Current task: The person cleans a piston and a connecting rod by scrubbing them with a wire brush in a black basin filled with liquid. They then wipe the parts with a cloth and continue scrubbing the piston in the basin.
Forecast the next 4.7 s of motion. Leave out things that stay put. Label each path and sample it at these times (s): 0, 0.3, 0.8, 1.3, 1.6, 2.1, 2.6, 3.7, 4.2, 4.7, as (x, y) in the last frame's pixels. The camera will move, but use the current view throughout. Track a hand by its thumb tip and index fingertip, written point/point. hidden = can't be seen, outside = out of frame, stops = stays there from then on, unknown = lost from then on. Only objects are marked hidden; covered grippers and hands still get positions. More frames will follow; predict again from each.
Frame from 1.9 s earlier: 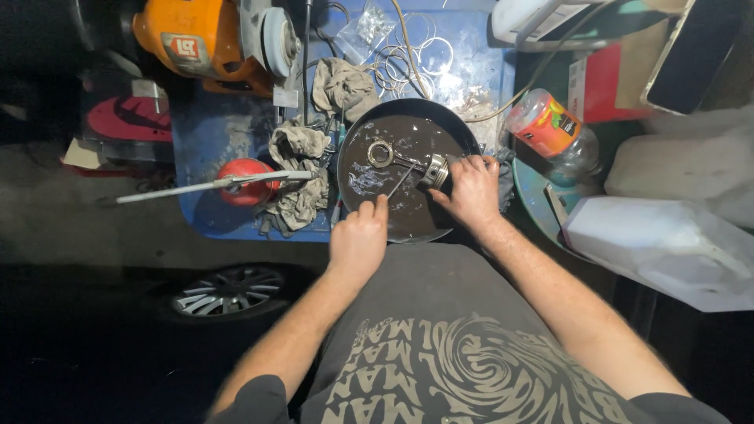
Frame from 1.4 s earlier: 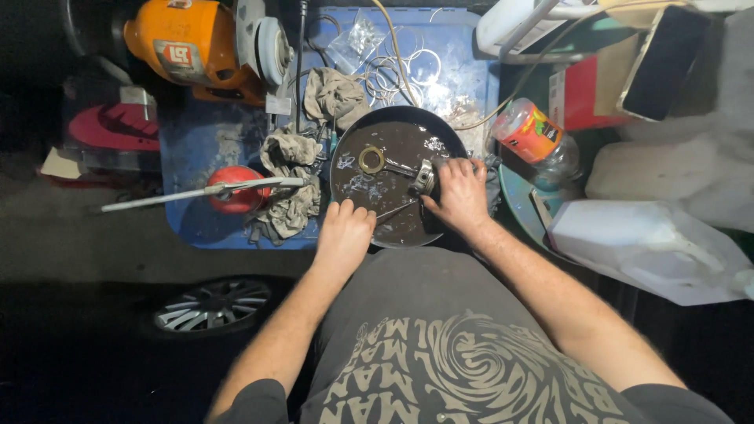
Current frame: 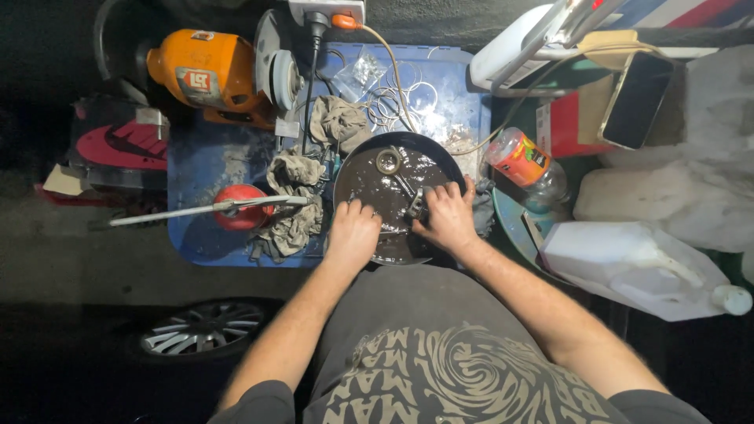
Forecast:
metal piston with connecting rod: (408, 190) (411, 204) (407, 206) (401, 209) (406, 205) (389, 221) stops
thin tool with orange handle: (384, 231) (372, 217) (353, 193) stops
crumpled grey rag: (339, 122) (339, 122) (339, 122) (339, 122) (339, 122) (341, 119) (401, 129) (680, 87) (671, 90) (705, 85)
left hand: (375, 220)/(374, 224) (405, 187)/(409, 184) (385, 216)/(388, 206) (381, 220)/(384, 213) (388, 221)/(381, 218) (348, 121)/(350, 119) (393, 142)/(396, 116) (648, 94)/(656, 93) (674, 70)/(699, 46) (694, 86)/(706, 81)
right hand: (416, 225)/(430, 196) (419, 231)/(426, 199) (416, 239)/(421, 165) (412, 227)/(421, 207) (428, 235)/(433, 217) (450, 237)/(449, 216) (450, 193)/(434, 154) (730, 75)/(679, 73) (710, 76)/(718, 55) (753, 90)/(744, 69)

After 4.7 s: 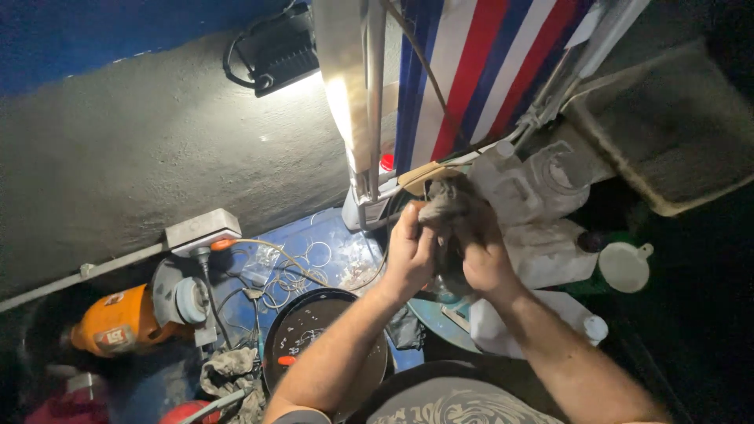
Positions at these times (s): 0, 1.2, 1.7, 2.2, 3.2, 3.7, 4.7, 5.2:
crumpled grey rag: (445, 210) (439, 207) (407, 224) (292, 313) (168, 352) (234, 335) (253, 333) (262, 284)
left hand: (429, 220)/(436, 213) (437, 208)/(434, 209) (379, 231)/(393, 202) (269, 376)/(228, 312) (96, 378)/(137, 376) outside/(87, 385) (182, 379)/(189, 366) (256, 342)/(243, 328)
right hand: (461, 210)/(454, 198) (450, 200)/(437, 197) (397, 255)/(399, 237) (285, 303)/(279, 324) outside/(52, 421) (177, 372)/(176, 360) (202, 369)/(206, 382) (348, 379)/(344, 345)

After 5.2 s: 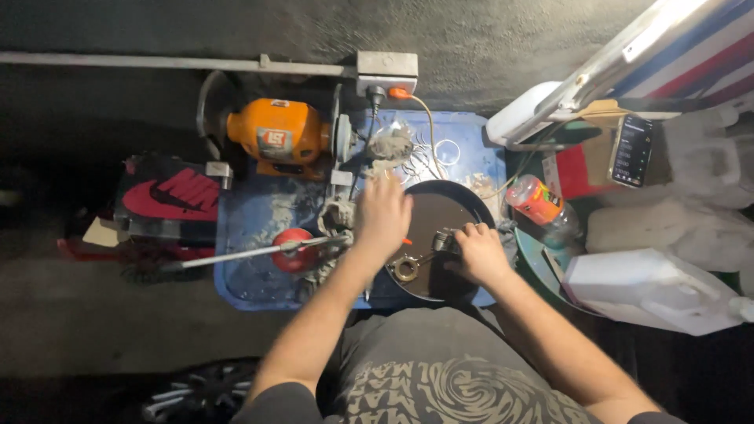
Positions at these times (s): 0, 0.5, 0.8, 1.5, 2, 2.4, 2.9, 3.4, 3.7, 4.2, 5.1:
thin tool with orange handle: (408, 241) (418, 242) (406, 244) (432, 267) (434, 269) (440, 265) (436, 269) (440, 266) (441, 266) (440, 263) (441, 260)
left hand: (410, 196)/(401, 178) (411, 232)/(407, 237) (399, 247)/(393, 244) (426, 288)/(428, 273) (429, 290)/(435, 269) (433, 281)/(440, 264) (427, 280)/(439, 265) (437, 275)/(440, 269) stops
right hand: (451, 269)/(458, 238) (461, 268)/(474, 250) (465, 255)/(475, 239) (457, 248)/(468, 237) (453, 248)/(462, 232) (454, 247)/(462, 233) (453, 244)/(467, 238) stops

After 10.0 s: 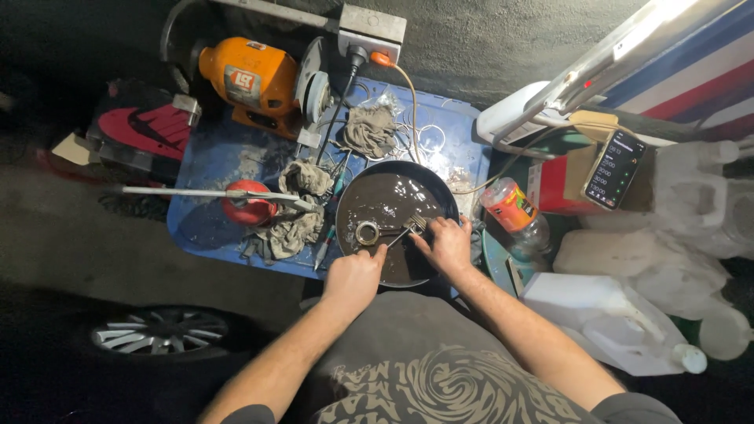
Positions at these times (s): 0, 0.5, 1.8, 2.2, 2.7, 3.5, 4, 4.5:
thin tool with orange handle: (385, 247) (389, 249) (388, 257) (387, 255) (390, 251) (362, 227) (347, 223) (353, 220)
left hand: (370, 263)/(384, 249) (377, 262)/(386, 251) (377, 272)/(385, 261) (374, 269)/(384, 258) (375, 267)/(388, 254) (353, 240)/(358, 230) (392, 236)/(392, 222) (389, 242)/(382, 242)
right hand: (413, 238)/(428, 230) (413, 239)/(428, 232) (415, 241)/(425, 224) (416, 242)/(426, 225) (414, 241)/(428, 232) (406, 244)/(429, 214) (413, 253)/(432, 229) (414, 247)/(419, 218)

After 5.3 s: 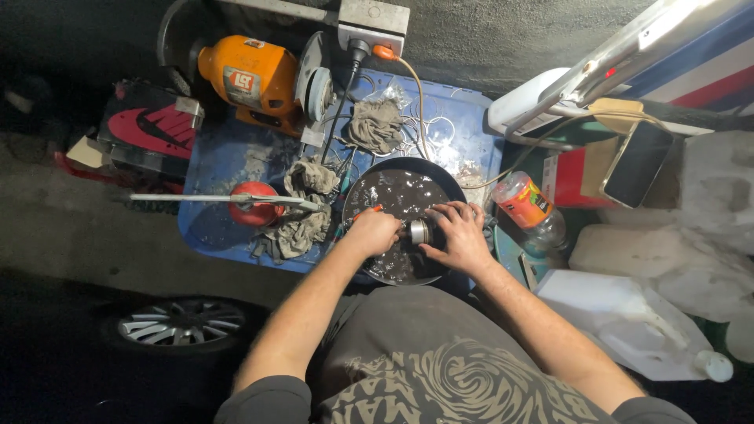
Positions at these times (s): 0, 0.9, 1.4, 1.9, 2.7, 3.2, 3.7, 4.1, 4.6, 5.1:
metal piston with connecting rod: (411, 231) (409, 233) (410, 233) (409, 231) (399, 236) (384, 245) (398, 246) stops
crumpled grey rag: (295, 234) (295, 234) (295, 234) (295, 234) (295, 234) (304, 231) (324, 222) (291, 223) (309, 238) (309, 238)
left hand: (396, 238)/(395, 234) (396, 236)/(391, 233) (397, 228)/(394, 229) (394, 237)/(391, 235) (371, 236)/(372, 225) (300, 241)/(294, 233) (330, 227)/(317, 217) (278, 222)/(272, 218) (328, 250)/(318, 223) (318, 301)/(287, 193)
right hand: (425, 249)/(426, 210) (421, 249)/(421, 218) (425, 252)/(423, 218) (422, 248)/(422, 218) (416, 243)/(416, 222) (382, 253)/(377, 229) (316, 231)/(317, 231) (322, 241)/(305, 229) (457, 249)/(442, 194) (552, 281)/(533, 193)

